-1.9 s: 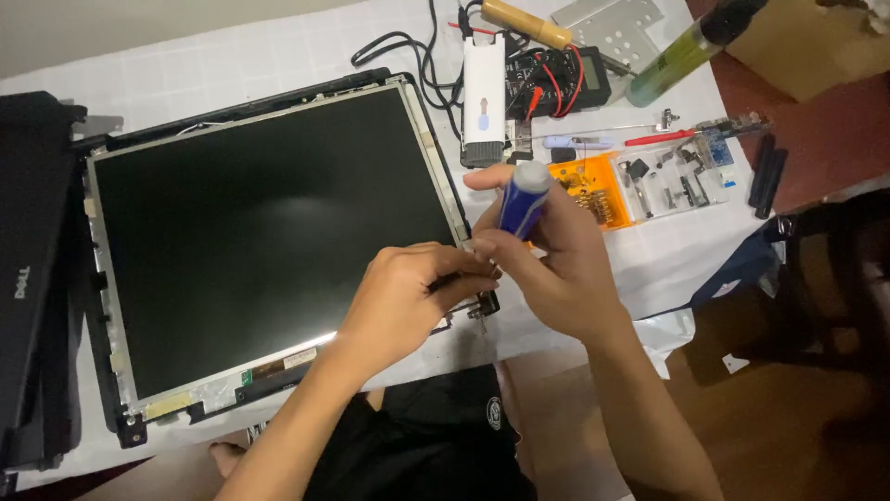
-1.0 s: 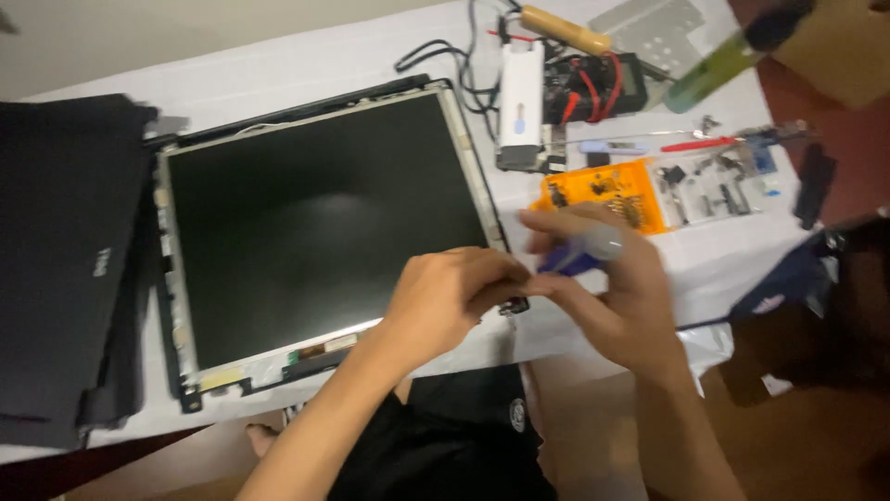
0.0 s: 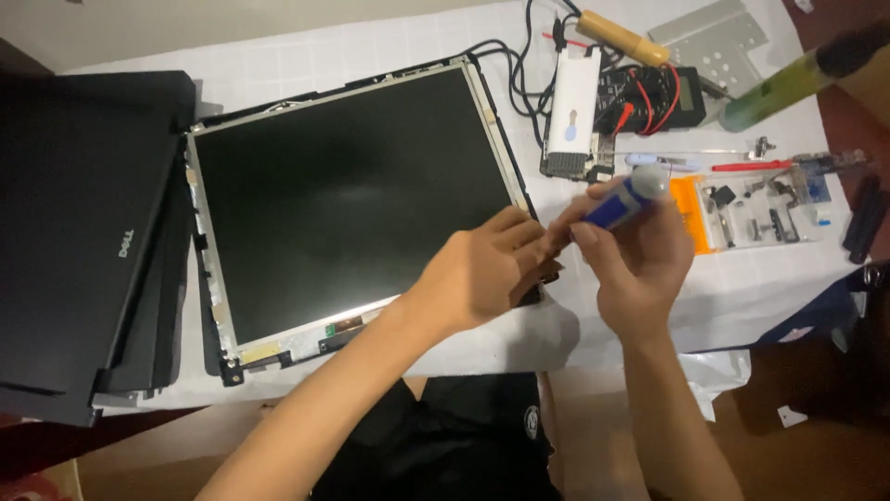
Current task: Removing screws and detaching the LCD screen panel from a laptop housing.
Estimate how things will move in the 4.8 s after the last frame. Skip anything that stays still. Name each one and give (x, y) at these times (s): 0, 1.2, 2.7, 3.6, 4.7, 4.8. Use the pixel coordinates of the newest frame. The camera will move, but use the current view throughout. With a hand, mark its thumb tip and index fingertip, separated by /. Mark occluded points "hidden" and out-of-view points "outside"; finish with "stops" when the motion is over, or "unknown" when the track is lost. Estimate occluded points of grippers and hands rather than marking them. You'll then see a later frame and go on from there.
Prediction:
blue and grey screwdriver: (617, 205) (535, 153) (526, 155) (533, 183) (567, 161) (563, 160)
LCD screen panel: (359, 209) (363, 153) (321, 168) stops
laptop lid housing with foil lining: (359, 214) (362, 160) (321, 173) stops
black Dell screen bezel and cover: (76, 244) outside (79, 221) stops
left hand: (557, 265)/(546, 252) (121, 215)/(93, 174) (494, 226)/(496, 218) (487, 237)/(497, 227) (553, 158)/(609, 115) (546, 157)/(598, 118)
right hand: (579, 221)/(597, 200) (499, 168)/(472, 150) (488, 195)/(499, 174) (494, 217)/(503, 191) (521, 204)/(536, 208) (521, 204)/(542, 210)

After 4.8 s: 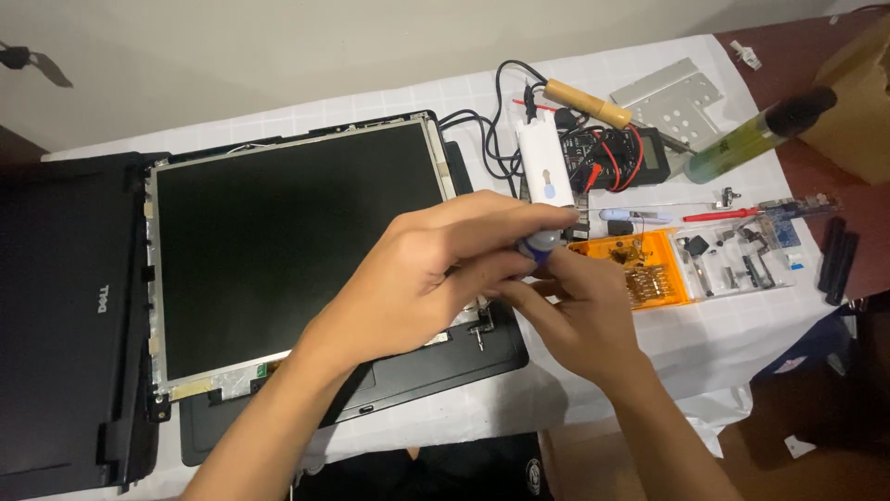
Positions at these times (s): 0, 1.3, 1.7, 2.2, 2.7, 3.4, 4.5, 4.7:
blue and grey screwdriver: (538, 248) (533, 251) (534, 251) (532, 254) (511, 254) (499, 248) (498, 270) (503, 263)
left hand: (520, 257)/(566, 222) (517, 255)/(561, 220) (514, 259)/(558, 224) (511, 259)/(560, 226) (493, 257)/(552, 225) (490, 267)/(512, 222) (520, 333)/(520, 298) (516, 315)/(500, 306)
right hand: (502, 283)/(523, 286) (500, 281)/(529, 294) (500, 284)/(521, 289) (497, 286)/(516, 289) (476, 278)/(499, 267) (476, 285)/(480, 269) (494, 310)/(483, 305) (483, 321)/(480, 298)

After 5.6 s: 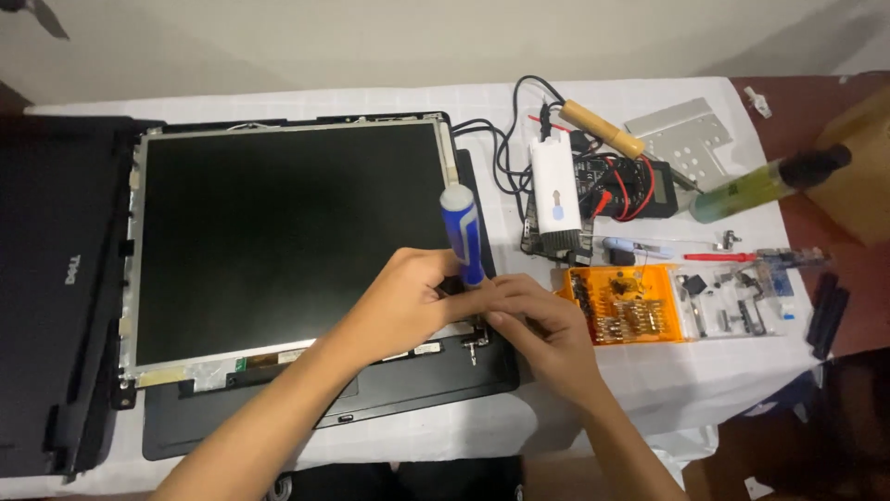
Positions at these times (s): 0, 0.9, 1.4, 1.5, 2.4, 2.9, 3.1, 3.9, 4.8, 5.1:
blue and grey screwdriver: (464, 242) (467, 249) (465, 253) (464, 252) (467, 203) (448, 175) (448, 176) (447, 181) (440, 198) (431, 215)
left hand: (492, 296)/(482, 296) (496, 285)/(477, 303) (498, 300)/(479, 304) (497, 299)/(484, 304) (471, 263)/(450, 273) (459, 239)/(452, 255) (458, 240)/(453, 256) (452, 246)/(449, 262) (453, 260)/(450, 278) (452, 276)/(447, 298)
right hand: (489, 313)/(475, 307) (489, 317)/(479, 315) (495, 320)/(480, 310) (496, 319)/(480, 312) (489, 323)/(483, 314) (503, 333)/(476, 328) (495, 327)/(478, 327) (529, 310)/(519, 312) (596, 289)/(584, 280) (536, 276)/(528, 261)

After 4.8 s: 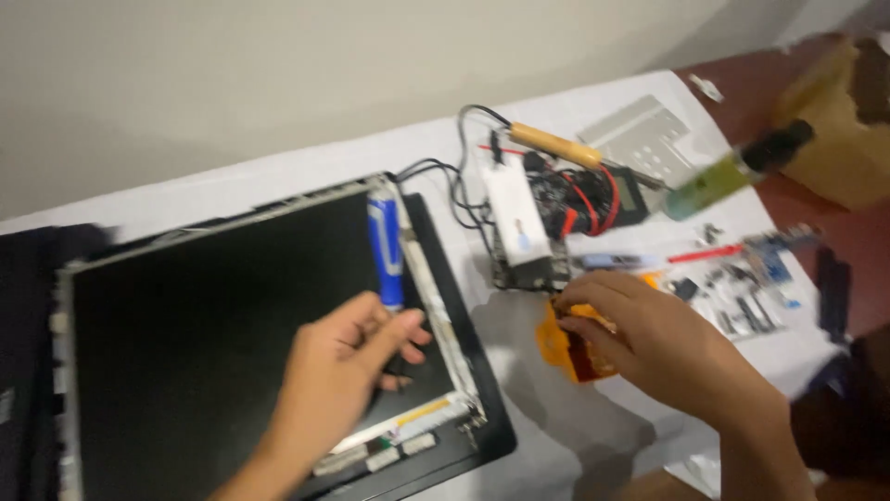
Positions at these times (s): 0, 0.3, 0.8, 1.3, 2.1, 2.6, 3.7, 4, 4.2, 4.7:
blue and grey screwdriver: (387, 255) (375, 278) (336, 96) (352, 106) (356, 112) (369, 108) (366, 99) (375, 117) (372, 110) (373, 121)
left hand: (413, 319)/(414, 339) (409, 342)/(410, 367) (382, 171)/(379, 191) (382, 170)/(390, 184) (387, 177)/(387, 178) (387, 192)/(380, 181) (397, 187)/(396, 171) (392, 199)/(383, 184) (390, 190)/(390, 176) (397, 194)/(389, 175)
right hand: (576, 321)/(563, 311) (505, 322)/(493, 306) (316, 133)/(333, 69) (327, 141)/(331, 105) (333, 154)/(341, 108) (355, 160)/(357, 95) (366, 143)/(356, 119) (341, 167)/(344, 127) (352, 162)/(353, 116) (357, 167)/(361, 144)

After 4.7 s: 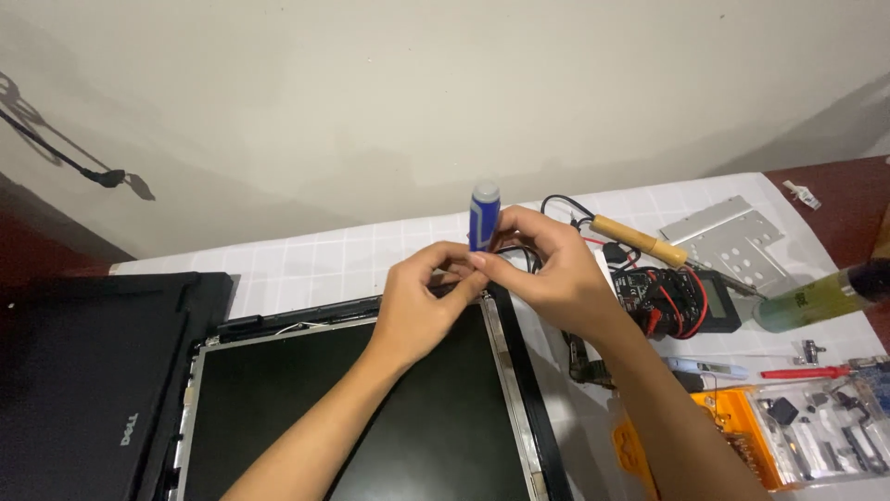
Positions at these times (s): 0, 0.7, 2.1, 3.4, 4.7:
blue and grey screwdriver: (483, 220) (483, 218) (487, 234) (487, 211) (396, 199)
left hand: (493, 282)/(487, 263) (477, 274)/(483, 266) (480, 283)/(473, 281) (482, 279)/(474, 267) (455, 253)/(438, 262)
right hand: (468, 262)/(473, 241) (460, 270)/(465, 236) (452, 281)/(458, 239) (458, 269)/(473, 216) (480, 288)/(474, 290)

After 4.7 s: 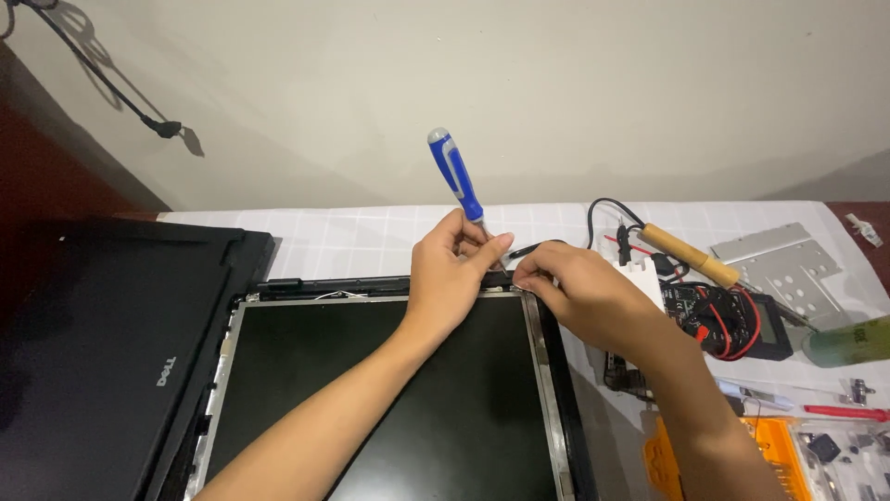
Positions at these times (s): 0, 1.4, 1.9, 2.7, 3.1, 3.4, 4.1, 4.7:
blue and grey screwdriver: (458, 178) (521, 276) (577, 454) (692, 489) (652, 432) (633, 399) (643, 404) (793, 309)
LCD screen panel: (378, 426) (378, 426) (378, 426) (384, 439) (405, 432) (433, 417) (442, 411) (524, 361)
laptop lid housing with foil lining: (378, 426) (378, 426) (378, 426) (384, 447) (400, 442) (427, 428) (437, 428) (441, 453)
left hand: (510, 240)/(490, 247) (531, 301)/(498, 305) (515, 421)/(513, 415) (284, 345)/(285, 326) (159, 465)/(183, 435) (181, 454)/(215, 433) (270, 445)/(255, 411) (246, 427)/(226, 393)
right hand: (531, 278)/(523, 280) (723, 444)/(706, 456) outside/(637, 404) (657, 466)/(592, 471) (612, 424)/(611, 446) (620, 463)/(585, 380) (591, 388)/(575, 382) (708, 336)/(724, 330)

